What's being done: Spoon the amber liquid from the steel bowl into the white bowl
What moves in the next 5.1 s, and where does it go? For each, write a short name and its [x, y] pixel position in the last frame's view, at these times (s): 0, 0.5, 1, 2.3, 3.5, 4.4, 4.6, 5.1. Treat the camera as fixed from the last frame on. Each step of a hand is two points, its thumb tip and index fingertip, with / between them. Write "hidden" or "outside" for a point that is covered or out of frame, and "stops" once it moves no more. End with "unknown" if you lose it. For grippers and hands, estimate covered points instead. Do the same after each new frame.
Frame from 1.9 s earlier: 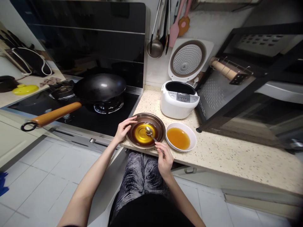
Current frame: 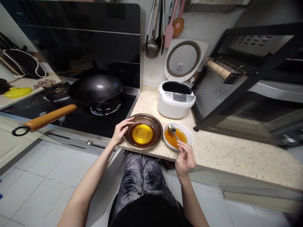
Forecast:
metal spoon: [175, 135] [176, 136] [169, 137] [150, 138] [156, 137] [174, 136] stops
right hand: [181, 148]/[177, 145] [177, 152]/[170, 148] [177, 155]/[173, 152] [158, 148]/[153, 148] [166, 151]/[162, 150] [180, 150]/[176, 147] [176, 152]/[170, 148] [184, 153]/[180, 150]

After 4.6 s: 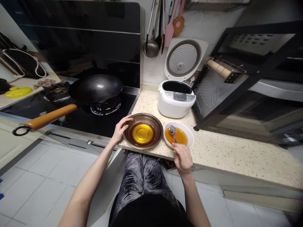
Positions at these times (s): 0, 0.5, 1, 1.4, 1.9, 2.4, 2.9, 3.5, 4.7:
metal spoon: [174, 136] [175, 135] [153, 140] [151, 139] [150, 139] [153, 138] [167, 135] [177, 136] [152, 139]
right hand: [177, 152]/[170, 147] [184, 152]/[180, 149] [162, 150]/[156, 150] [159, 147]/[155, 148] [158, 146]/[154, 147] [163, 150]/[158, 150] [179, 149]/[174, 148] [180, 154]/[172, 148] [159, 148]/[154, 150]

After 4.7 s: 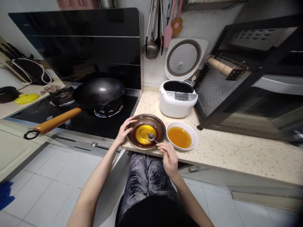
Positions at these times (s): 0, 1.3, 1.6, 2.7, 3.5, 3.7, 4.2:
metal spoon: [155, 140] [153, 138] [155, 138] [181, 136] [169, 136] [161, 138] [154, 141]
right hand: [163, 148]/[157, 150] [162, 150]/[157, 150] [164, 150]/[159, 151] [187, 148]/[182, 148] [181, 152]/[176, 150] [171, 151]/[166, 151] [163, 148]/[158, 150]

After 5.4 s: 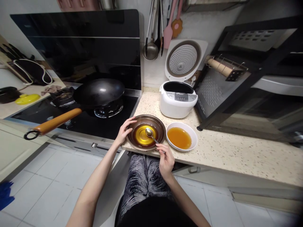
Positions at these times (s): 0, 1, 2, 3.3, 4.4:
metal spoon: [153, 137] [162, 137] [178, 137] [155, 141] [153, 137]
right hand: [161, 150]/[157, 150] [172, 151]/[167, 150] [182, 151]/[176, 148] [164, 148]/[160, 149] [162, 149]/[157, 149]

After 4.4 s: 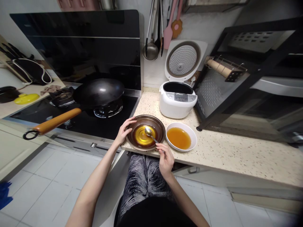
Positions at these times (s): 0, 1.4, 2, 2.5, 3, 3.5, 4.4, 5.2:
metal spoon: [152, 137] [174, 135] [178, 136] [178, 137] [156, 140] [153, 141] [153, 138] [162, 137]
right hand: [161, 149]/[157, 149] [185, 149]/[180, 147] [181, 151]/[174, 149] [187, 150]/[182, 148] [166, 148]/[161, 149] [161, 147]/[157, 149] [162, 148]/[157, 149] [173, 150]/[167, 150]

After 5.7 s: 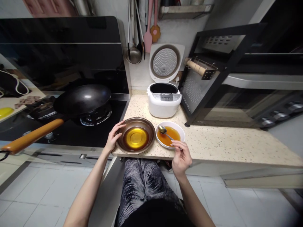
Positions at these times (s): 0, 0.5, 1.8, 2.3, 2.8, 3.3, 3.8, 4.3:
metal spoon: [167, 135] [169, 136] [144, 141] [143, 142] [142, 142] [143, 141] [144, 140] [147, 136]
right hand: [177, 146]/[173, 145] [173, 151]/[164, 147] [152, 149]/[147, 150] [151, 148]/[148, 149] [154, 147]/[150, 149] [156, 147]/[152, 150] [157, 147]/[152, 150] [161, 143]/[156, 146]

